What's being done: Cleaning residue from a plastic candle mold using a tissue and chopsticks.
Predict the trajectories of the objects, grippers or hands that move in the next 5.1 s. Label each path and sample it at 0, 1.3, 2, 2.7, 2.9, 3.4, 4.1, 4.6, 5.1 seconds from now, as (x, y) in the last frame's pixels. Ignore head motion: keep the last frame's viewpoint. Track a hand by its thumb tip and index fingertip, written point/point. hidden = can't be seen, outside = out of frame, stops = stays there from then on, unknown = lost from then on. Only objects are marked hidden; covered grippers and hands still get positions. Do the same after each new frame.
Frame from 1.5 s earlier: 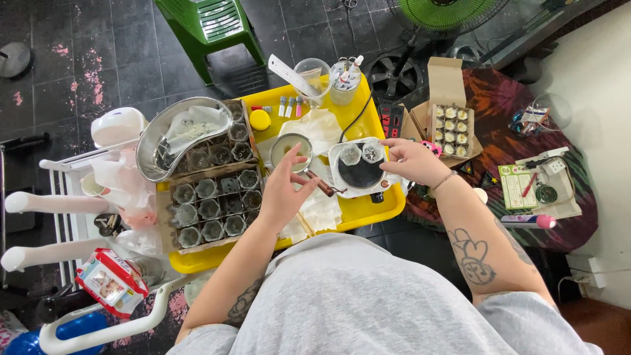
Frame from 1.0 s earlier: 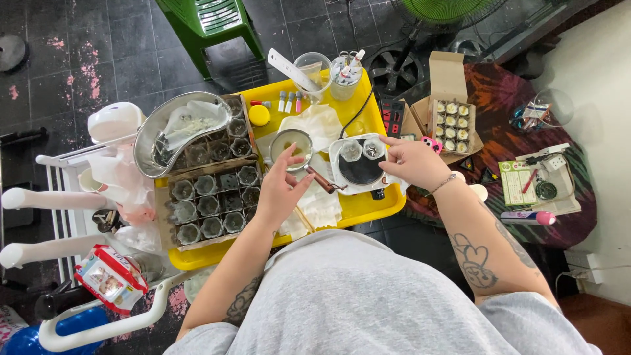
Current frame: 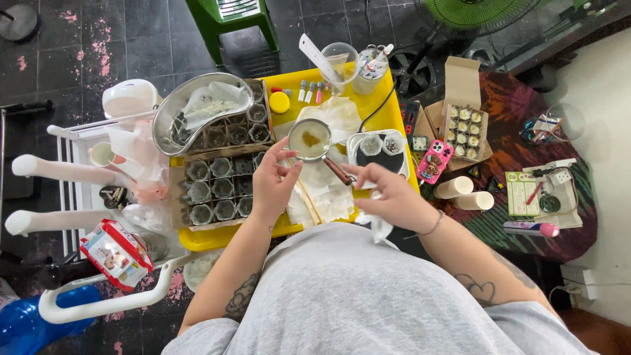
translucent plastic candle mold: (246, 206) (246, 206) (246, 206) (239, 189) (258, 179) (284, 176) (302, 174) (302, 174) (282, 174)
crumpled white tissue: (379, 223) (358, 223) (362, 228) (373, 222) (369, 205) (356, 187) (352, 209) (354, 209) (339, 219)
left hand: (300, 166)/(286, 140) (246, 186)/(235, 175) (255, 213)/(234, 202) (247, 198)/(229, 187) (255, 187)/(252, 175) (270, 179)/(283, 157) (301, 188)/(291, 162) (306, 188)/(296, 167) (292, 183)/(281, 163)
right hand: (357, 198)/(360, 186) (349, 200)/(347, 191) (355, 212)/(349, 204) (367, 207)/(362, 199) (366, 182)/(363, 178) (357, 183)/(350, 162) (354, 197)/(347, 200) (354, 200)/(333, 192) (336, 207)/(332, 208)

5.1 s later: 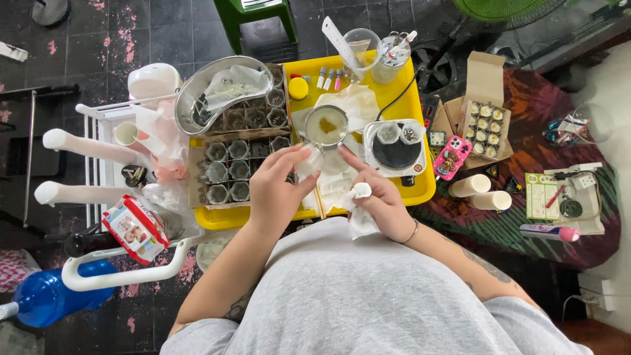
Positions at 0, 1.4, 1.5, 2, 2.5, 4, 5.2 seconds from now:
translucent plastic candle mold: (309, 162) (300, 169) (303, 170) (320, 192) (316, 181) (284, 178) (313, 181)
crumpled white tissue: (362, 211) (369, 184) (379, 186) (357, 167) (366, 180) (329, 166) (331, 183)
left hand: (315, 172)/(306, 152) (304, 184)/(294, 161) (302, 183)/(295, 159) (314, 209)/(317, 178) (309, 196)/(311, 164) (288, 191)/(280, 169) (309, 187)/(313, 165)
right hand: (359, 199)/(354, 199) (370, 169)/(361, 164) (379, 172)/(373, 163) (372, 159)/(361, 147) (382, 164)/(376, 153) (327, 165)/(335, 147) (339, 188)/(328, 166)

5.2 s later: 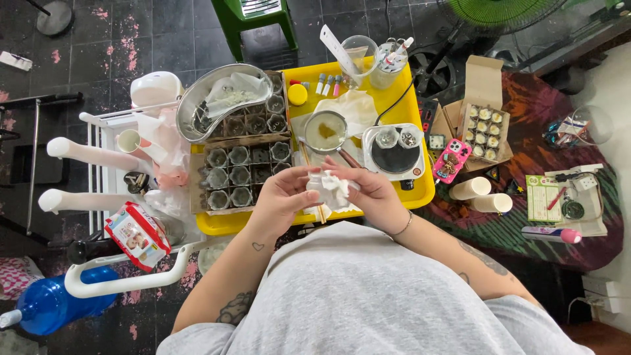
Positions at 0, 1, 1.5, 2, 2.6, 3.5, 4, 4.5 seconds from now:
translucent plastic candle mold: (317, 187) (340, 190) (336, 196) (346, 199) (353, 196) (356, 176) (358, 177) (335, 173)
crumpled white tissue: (335, 189) (369, 168) (360, 190) (373, 194) (378, 190) (375, 172) (377, 173) (389, 164)
left hand: (314, 193)/(317, 171) (333, 202)/(337, 175) (326, 208)/(332, 179) (337, 213)/(342, 181) (346, 218)/(348, 187) (357, 198)/(352, 171) (362, 199)/(364, 183) (324, 180)/(329, 152)
right hand: (343, 194)/(332, 172) (370, 167)/(359, 154) (362, 198)/(346, 172) (371, 189)/(356, 184) (378, 202)/(372, 171) (384, 182)/(380, 166) (373, 186)/(375, 177) (390, 174)/(399, 155)

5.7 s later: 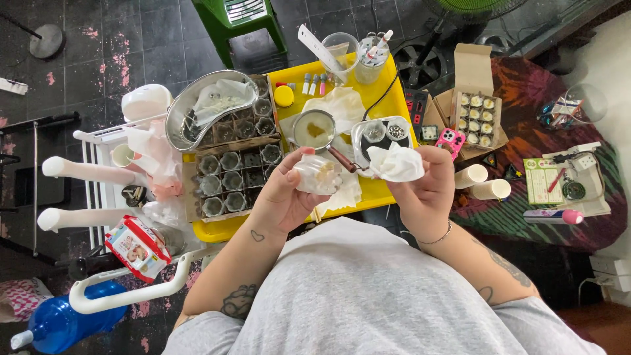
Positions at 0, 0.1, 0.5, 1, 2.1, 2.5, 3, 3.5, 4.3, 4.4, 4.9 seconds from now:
translucent plastic candle mold: (317, 176) (319, 176) (326, 174) (338, 160) (323, 162) (340, 169) (348, 183) (353, 180) (351, 175) (350, 176) (359, 165)
crumpled white tissue: (394, 164) (391, 167) (353, 175) (366, 150) (350, 184) (365, 155) (381, 187) (393, 168) (375, 158) (374, 158) (381, 150)
left hand: (293, 171)/(312, 150) (295, 172)/(314, 151) (306, 173)/(320, 151) (336, 186)/(324, 154) (306, 169)/(308, 144) (336, 189)/(327, 163) (336, 194)/(335, 166) (343, 197)/(337, 169) (361, 190)/(360, 173) (360, 191)/(359, 173) (351, 213)/(358, 188)
right hand: (389, 179)/(409, 162) (389, 176)/(400, 163) (352, 191)/(354, 181) (363, 170)/(352, 167) (345, 193)/(350, 192) (368, 167)/(363, 149) (371, 194)/(388, 180) (388, 180)/(401, 163) (373, 179)/(364, 155) (371, 178)/(362, 156) (385, 166)/(364, 150)

